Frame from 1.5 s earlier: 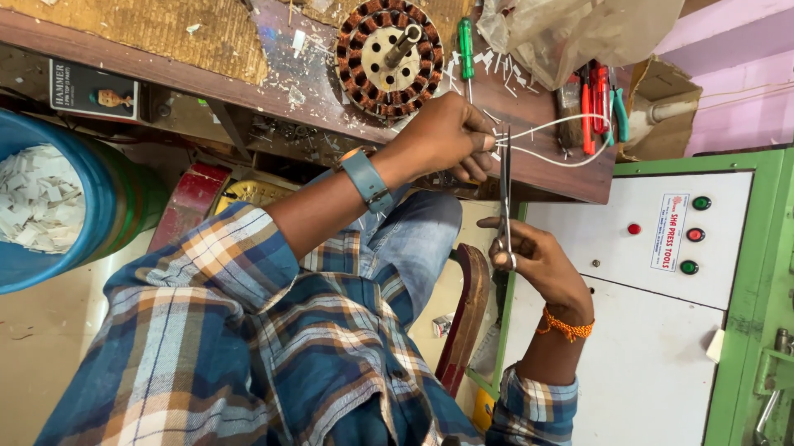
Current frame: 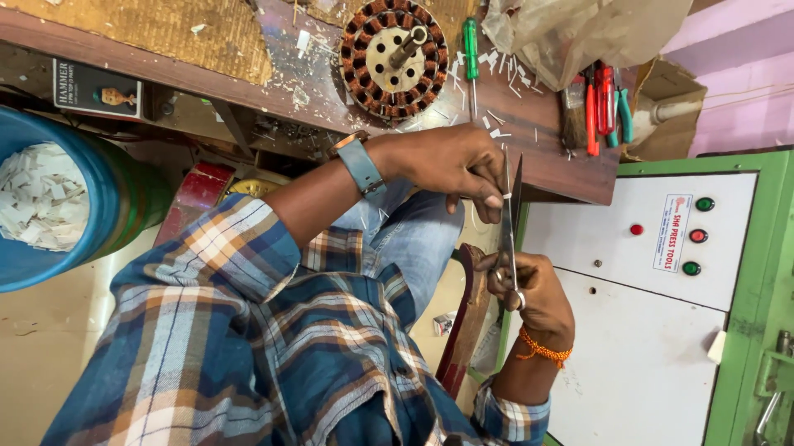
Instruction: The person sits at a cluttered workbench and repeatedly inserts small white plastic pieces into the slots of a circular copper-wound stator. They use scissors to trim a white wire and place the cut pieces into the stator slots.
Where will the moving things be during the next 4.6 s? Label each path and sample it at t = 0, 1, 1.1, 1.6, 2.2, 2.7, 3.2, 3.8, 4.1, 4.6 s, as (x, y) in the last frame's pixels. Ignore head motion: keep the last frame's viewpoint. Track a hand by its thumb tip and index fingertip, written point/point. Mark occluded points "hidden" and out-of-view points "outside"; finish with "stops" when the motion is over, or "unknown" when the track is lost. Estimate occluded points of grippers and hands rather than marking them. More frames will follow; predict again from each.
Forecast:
metal scissors: (511, 229) (593, 125) (592, 131) (607, 119) (609, 126) (633, 126) (607, 134) (609, 147) (599, 163) (599, 157)
white wire loop: hidden (493, 207) (493, 212) (492, 201) (496, 184) (509, 189) (492, 170) (489, 187) (491, 189) (483, 195)
left hand: (495, 202)/(495, 205) (513, 146)/(515, 141) (516, 151)/(514, 148) (521, 136)/(535, 120) (529, 118)/(545, 74) (537, 123)/(553, 105) (520, 101)/(532, 85) (527, 121)/(540, 95) (530, 126)/(541, 107) (524, 126)/(532, 109)
right hand: (502, 301)/(483, 273) (514, 158)/(531, 137) (513, 164)/(530, 142) (520, 148)/(549, 130) (518, 141)/(554, 116) (533, 135)/(583, 107) (510, 136)/(541, 121) (519, 142)/(538, 131) (523, 146)/(541, 140) (510, 150)/(536, 144)

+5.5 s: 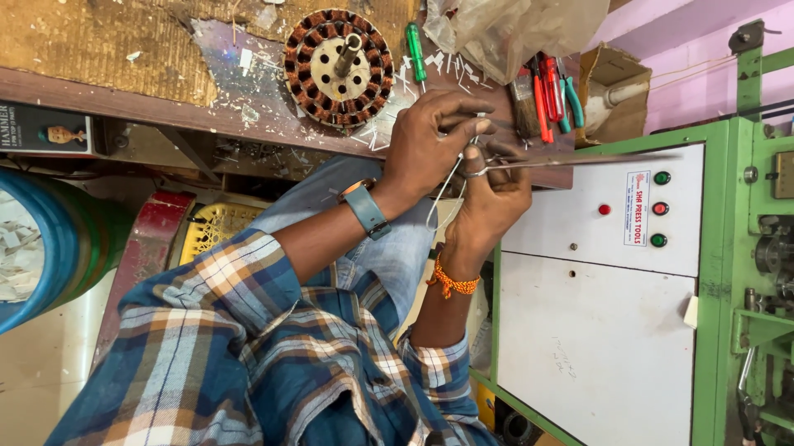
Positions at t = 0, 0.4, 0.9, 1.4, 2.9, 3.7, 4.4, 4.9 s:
metal scissors: (552, 162) (557, 142) (566, 165) (574, 164) (576, 199) (592, 202) (446, 143) (454, 149)
white wire loop: (445, 186) (451, 191) (460, 179) (457, 185) (496, 146) (549, 84) (497, 124) (495, 91)
left hand: (481, 123)/(485, 108) (481, 126)/(486, 110) (490, 116)/(496, 98) (494, 114)/(502, 97) (493, 154)/(510, 119) (470, 73)/(465, 73) (443, 108)/(436, 116) (443, 89)/(440, 99)
right hand: (471, 148)/(495, 142) (474, 146)/(492, 138) (476, 139)/(498, 136) (482, 142)/(503, 138) (500, 161)/(516, 167) (534, 209)/(541, 192) (423, 214)/(417, 187) (444, 202)/(438, 192)

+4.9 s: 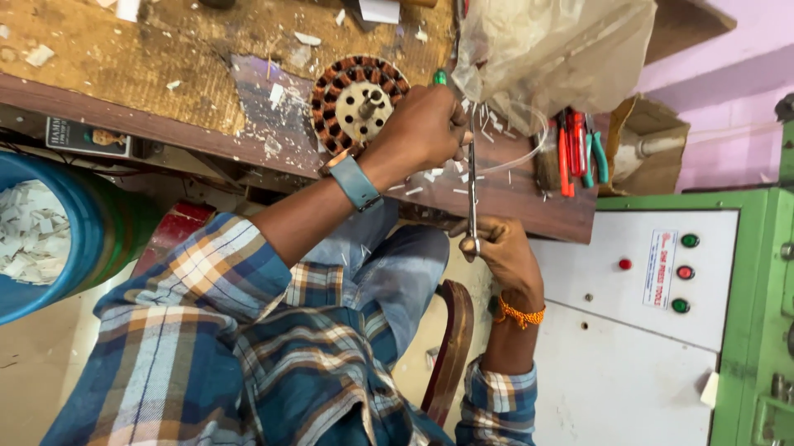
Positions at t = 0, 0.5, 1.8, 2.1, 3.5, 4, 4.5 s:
metal scissors: (473, 192) (484, 144) (486, 153) stops
left hand: (467, 135)/(463, 143) outside (163, 156)/(158, 135) (351, 277)/(362, 233) (417, 277)/(428, 232) (406, 268)/(414, 249) (411, 279)/(405, 283)
right hand: (458, 243)/(453, 232) (497, 181)/(503, 164) (400, 404)/(358, 402) unknown

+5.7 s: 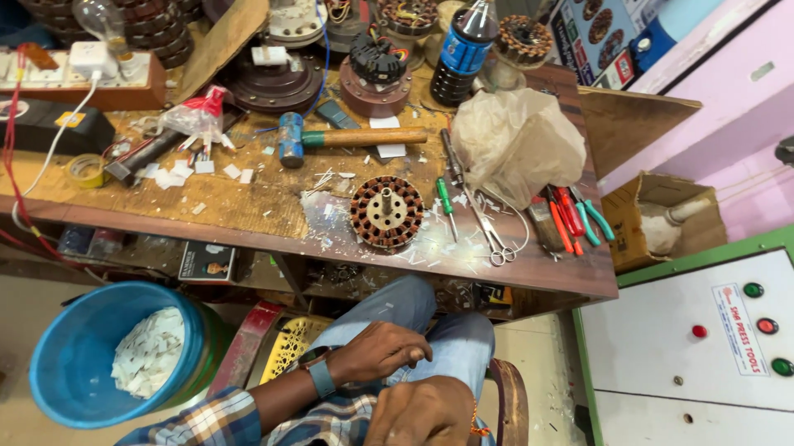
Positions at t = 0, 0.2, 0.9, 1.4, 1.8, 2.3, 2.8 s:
black smartphone: hidden hidden (381, 372) (369, 304) (361, 303) (357, 315) (352, 328)
left hand: (425, 349)/(424, 360) (426, 353)/(427, 363) (315, 298)/(368, 296) (324, 264)/(344, 265) (336, 265)/(352, 264) (368, 185)/(375, 185) (347, 321)/(350, 304)
right hand: outside outside (414, 380)/(404, 364) (389, 317)/(394, 295) (395, 304)/(377, 305) (414, 326)/(405, 322) (411, 323)/(399, 320)

